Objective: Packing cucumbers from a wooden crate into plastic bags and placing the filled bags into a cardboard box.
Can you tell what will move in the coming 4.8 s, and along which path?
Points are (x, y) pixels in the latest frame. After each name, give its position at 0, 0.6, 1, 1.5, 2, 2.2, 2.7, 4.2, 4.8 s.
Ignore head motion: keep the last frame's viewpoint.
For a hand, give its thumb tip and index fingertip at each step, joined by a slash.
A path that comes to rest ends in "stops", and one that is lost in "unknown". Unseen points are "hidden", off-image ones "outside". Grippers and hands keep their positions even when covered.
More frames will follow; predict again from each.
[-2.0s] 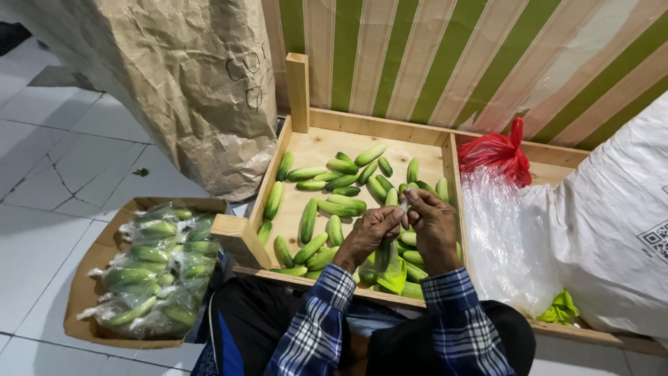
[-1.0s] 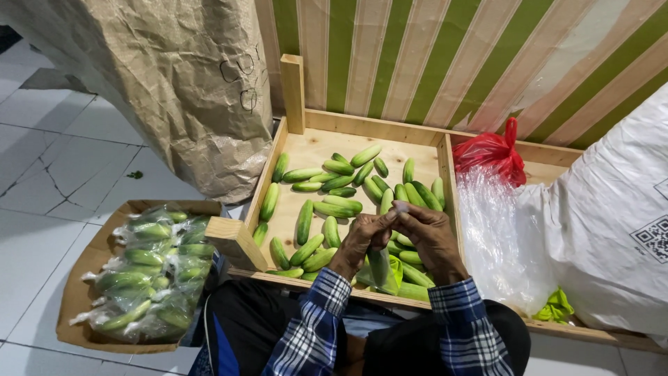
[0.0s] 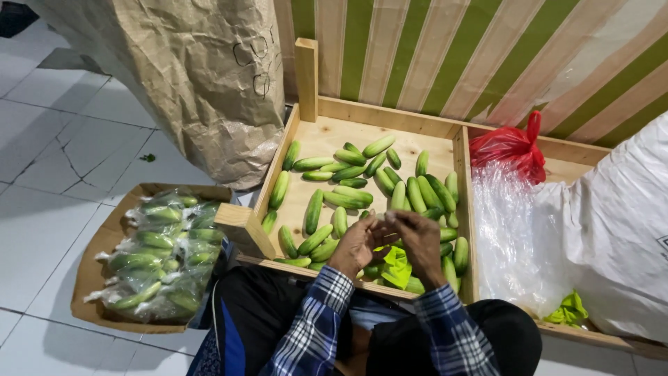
left hand: (375, 210)/(389, 222) (383, 235)/(381, 237) (376, 231)/(375, 225) (373, 222)/(376, 216) (367, 222)/(370, 218) (369, 225)/(374, 221) (380, 226)/(383, 221) (379, 227)/(384, 223) (374, 223)/(382, 220)
right hand: (388, 220)/(390, 212) (383, 242)/(383, 236) (379, 237)/(377, 232) (384, 221)/(382, 218) (379, 223)/(377, 220) (379, 223)/(378, 221) (380, 222)/(390, 221) (387, 228)/(385, 226) (381, 227)/(380, 226)

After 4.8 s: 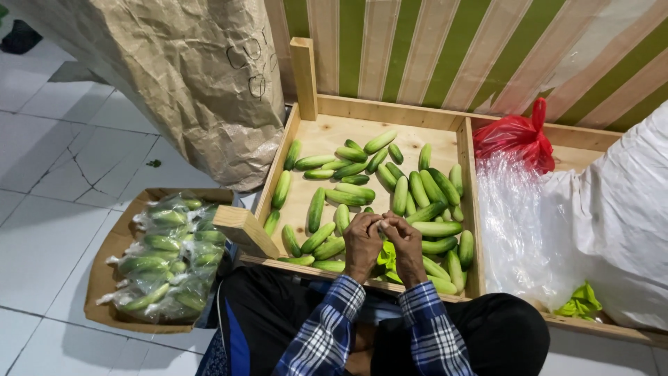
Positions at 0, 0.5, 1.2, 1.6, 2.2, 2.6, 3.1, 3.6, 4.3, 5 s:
cucumber in clear plastic bag: (383, 240) (380, 239) (379, 240) (383, 231) (389, 233) (380, 244) (375, 249) (378, 250) (379, 253) (364, 228)
left hand: (375, 221)/(382, 218) (380, 219)/(370, 211) (379, 213)/(367, 205) (383, 213)/(384, 208) (391, 215)/(393, 213) (386, 215)/(383, 214) (384, 215)/(385, 214) (379, 206)/(381, 203) (381, 206)/(380, 206) (354, 200)/(354, 202)
right hand: (382, 225)/(382, 225) (386, 221)/(383, 221) (380, 221)/(379, 216) (390, 217)/(385, 209) (391, 217)/(388, 209) (391, 217)/(390, 209) (383, 220)/(387, 209) (388, 215)/(394, 212) (385, 214)/(391, 208) (355, 245)/(359, 213)

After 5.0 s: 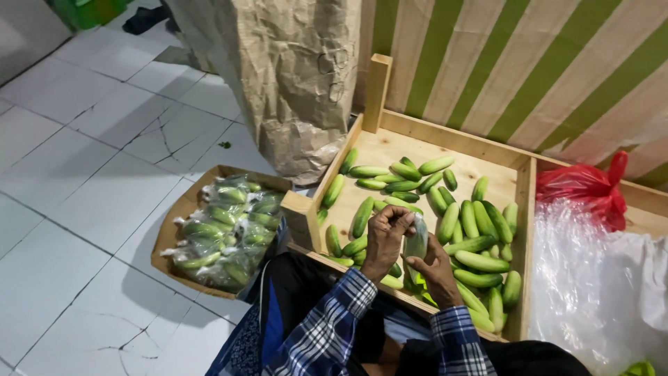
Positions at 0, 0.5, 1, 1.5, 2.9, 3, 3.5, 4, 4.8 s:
cucumber in clear plastic bag: (415, 242) (401, 224) (310, 223) (230, 224) (255, 221) stops
left hand: (412, 213)/(412, 215) (383, 193)/(384, 195) (274, 189)/(279, 186) (182, 205)/(185, 206) (234, 215)/(234, 214) (233, 215)/(235, 215) (234, 212)/(237, 211) (239, 215)/(241, 212) (232, 210)/(231, 207)
right hand: (404, 256)/(412, 228) (401, 242)/(404, 226) (326, 243)/(321, 221) (257, 218)/(250, 213) (264, 219)/(275, 224) (264, 219)/(277, 223) (264, 220)/(269, 220) (264, 226)/(270, 222) (257, 225)/(262, 225)

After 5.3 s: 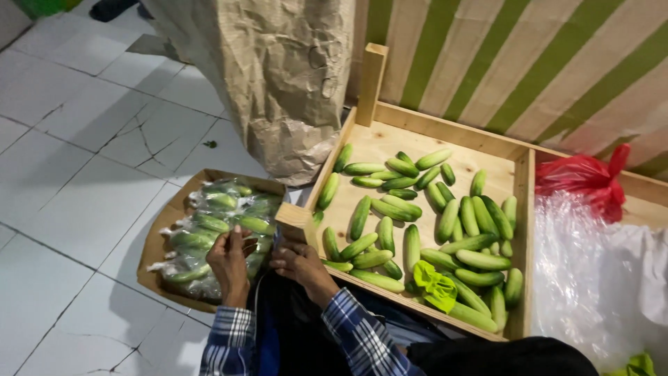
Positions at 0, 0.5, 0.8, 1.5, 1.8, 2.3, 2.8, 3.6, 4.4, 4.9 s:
yellow-green cloth: (435, 286) (435, 286) (435, 286) (435, 286) (435, 286) (435, 286) (435, 286) (435, 286) (432, 279) (436, 266)
light green cucumber: (385, 175) (385, 175) (385, 175) (385, 175) (385, 175) (385, 175) (390, 181) (400, 191) (429, 262) (421, 272)
left hand: (238, 226)/(245, 232) (327, 259)/(333, 271) (368, 257)/(368, 265) (399, 224)/(397, 222) (383, 207)/(382, 203) (370, 192)/(371, 180) (378, 185)/(380, 165) (397, 197)/(402, 184) (435, 266)/(436, 249) (428, 265)/(431, 254)
right hand: (277, 250)/(278, 248) (355, 254)/(350, 254) (390, 255)/(384, 253) (423, 226)/(422, 226) (418, 214)/(417, 212) (386, 189)/(390, 180) (392, 177)/(391, 168) (423, 174)/(409, 174) (438, 273)/(444, 252) (450, 275)/(451, 276)

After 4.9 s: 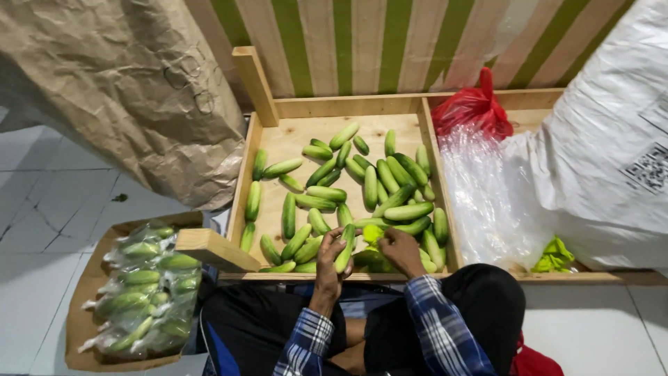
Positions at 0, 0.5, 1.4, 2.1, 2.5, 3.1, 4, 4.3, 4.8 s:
yellow-green cloth: (374, 236) (343, 250) (346, 255) (364, 234) (344, 262) (357, 240) (344, 268) (358, 222) (352, 237)
light green cucumber: (344, 249) hidden hidden (354, 258) (354, 236) (352, 261) (352, 240) (355, 259) (352, 259)
left hand: (344, 240)/(347, 228) (347, 239)/(356, 220) (337, 227)/(351, 212) (348, 230)/(355, 213) (347, 227)/(352, 213) (347, 235)/(357, 229) (341, 231)/(352, 221) (350, 239)/(359, 228) (349, 236)/(354, 220)
right hand: (380, 240)/(383, 241) (361, 269)/(352, 248) (353, 282)/(351, 261) (373, 255)/(373, 226) (356, 286)/(346, 261) (368, 264)/(365, 232) (347, 298)/(345, 272) (362, 246)/(367, 214) (355, 266)/(359, 230)

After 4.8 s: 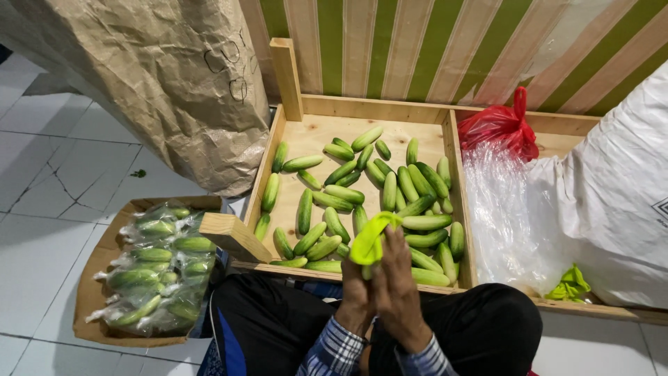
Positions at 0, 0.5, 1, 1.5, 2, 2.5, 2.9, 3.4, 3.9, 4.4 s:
yellow-green cloth: (372, 239) (371, 251) (369, 261) (384, 232) (388, 215) (369, 230) (371, 260) (376, 246) (385, 226) (382, 232)
light green cucumber: (368, 261) (374, 237) (369, 235) (374, 257) (377, 252) (371, 257) (369, 237) (366, 240) (368, 248) (370, 258)
left hand: (369, 237)/(375, 222) (360, 235)/(384, 224) (357, 228)/(363, 212) (363, 230)/(373, 217) (372, 226)/(379, 219) (366, 228)/(379, 212) (358, 225)/(374, 218) (357, 224)/(363, 213) (360, 227)/(375, 212) (366, 231)/(377, 217)
right hand: (376, 268)/(384, 233) (373, 283)/(377, 251) (371, 293)/(379, 262) (391, 263)/(398, 225) (395, 237)/(399, 207) (369, 262)/(375, 231) (381, 283)/(377, 268) (386, 264)/(385, 248) (393, 246)/(394, 230) (392, 250)/(391, 239)

